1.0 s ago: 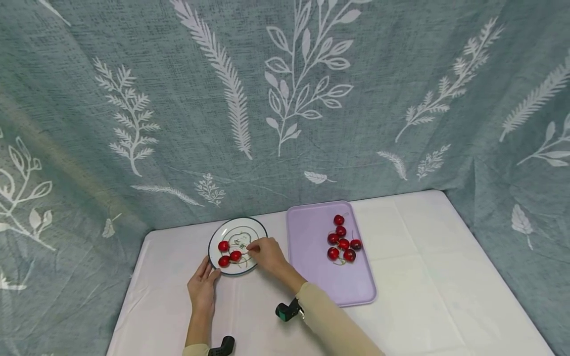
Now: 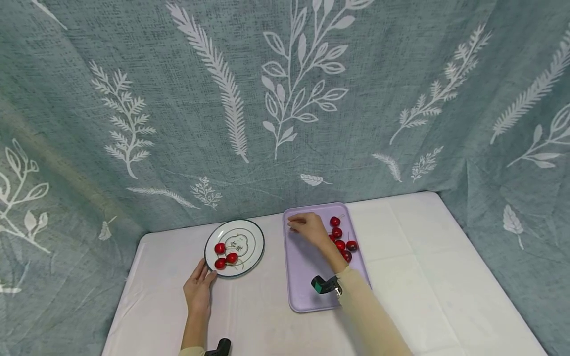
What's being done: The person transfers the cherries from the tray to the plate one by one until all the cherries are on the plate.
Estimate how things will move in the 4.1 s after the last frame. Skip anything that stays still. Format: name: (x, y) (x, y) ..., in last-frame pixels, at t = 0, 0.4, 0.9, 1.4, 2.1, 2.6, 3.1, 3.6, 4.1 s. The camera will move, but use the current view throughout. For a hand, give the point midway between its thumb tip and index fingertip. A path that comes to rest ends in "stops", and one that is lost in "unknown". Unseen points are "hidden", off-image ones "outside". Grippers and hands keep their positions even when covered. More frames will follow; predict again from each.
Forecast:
dark red cherry: (335, 222) (335, 222) (335, 222) (335, 222) (334, 221) (333, 213) (329, 210) (321, 210) (304, 211)
right hand: (278, 220) (302, 208) (326, 205) (331, 211) (328, 212) (331, 213) (328, 211) (319, 210) (303, 212)

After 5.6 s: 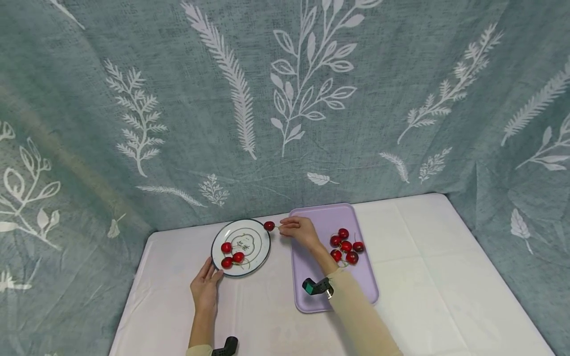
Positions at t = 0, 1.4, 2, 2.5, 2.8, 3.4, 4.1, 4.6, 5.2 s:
dark red cherry: (269, 225) (237, 249) (231, 252) stops
right hand: (270, 225) (238, 246) (234, 246) (240, 237) (243, 233) (251, 222) (279, 215) (308, 212) (333, 215)

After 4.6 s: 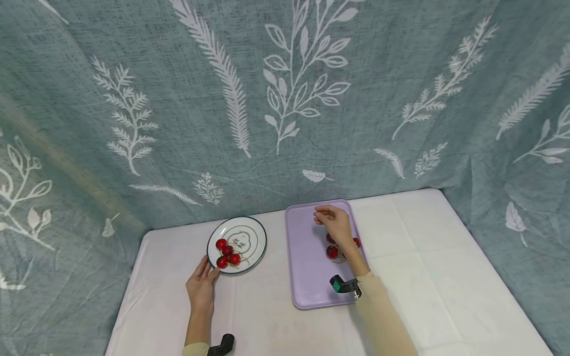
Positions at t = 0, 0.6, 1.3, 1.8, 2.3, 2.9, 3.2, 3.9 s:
red cherry: (357, 242) (357, 242) (357, 242) (357, 242) (351, 243) (347, 243) (341, 238) (347, 227)
right hand: (304, 210) (329, 213) (341, 224) (337, 226) (337, 229) (335, 231) (334, 235) (340, 227)

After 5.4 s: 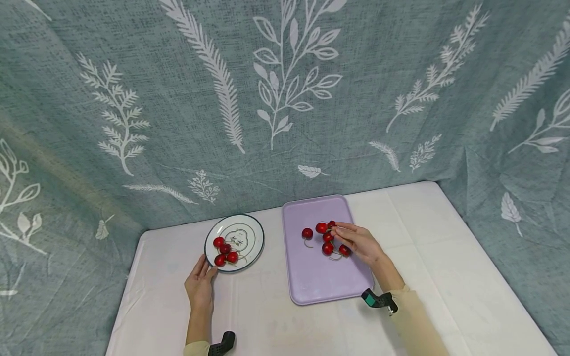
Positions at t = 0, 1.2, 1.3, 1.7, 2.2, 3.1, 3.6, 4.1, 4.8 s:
red cherry: (322, 227) (285, 236) (281, 238) (275, 233) (259, 239) (239, 241) stops
right hand: (325, 225) (291, 233) (288, 233) (281, 230) (265, 234) (241, 236) (238, 238) (235, 247) (235, 246)

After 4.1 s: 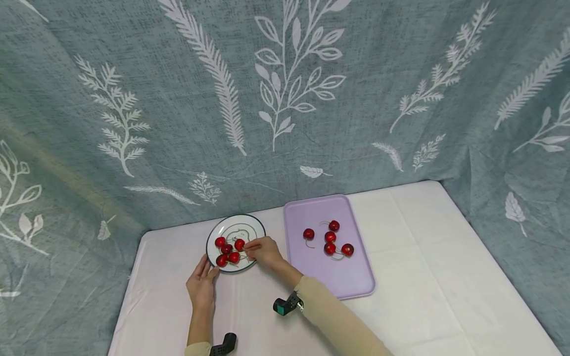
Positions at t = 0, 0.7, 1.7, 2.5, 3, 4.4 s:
right hand: (237, 249) (236, 248) (258, 234) (310, 248) (319, 248) (317, 247)

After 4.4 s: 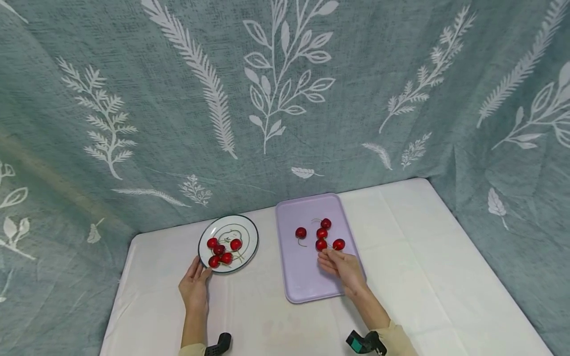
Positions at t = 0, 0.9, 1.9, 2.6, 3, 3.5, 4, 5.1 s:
red cherry: (338, 244) (317, 240) (281, 235) (252, 234) (247, 234) (240, 232) (239, 235) (228, 237)
right hand: (312, 249) (307, 248) (279, 238) (250, 235) (244, 236) (236, 234) (236, 238) (228, 240)

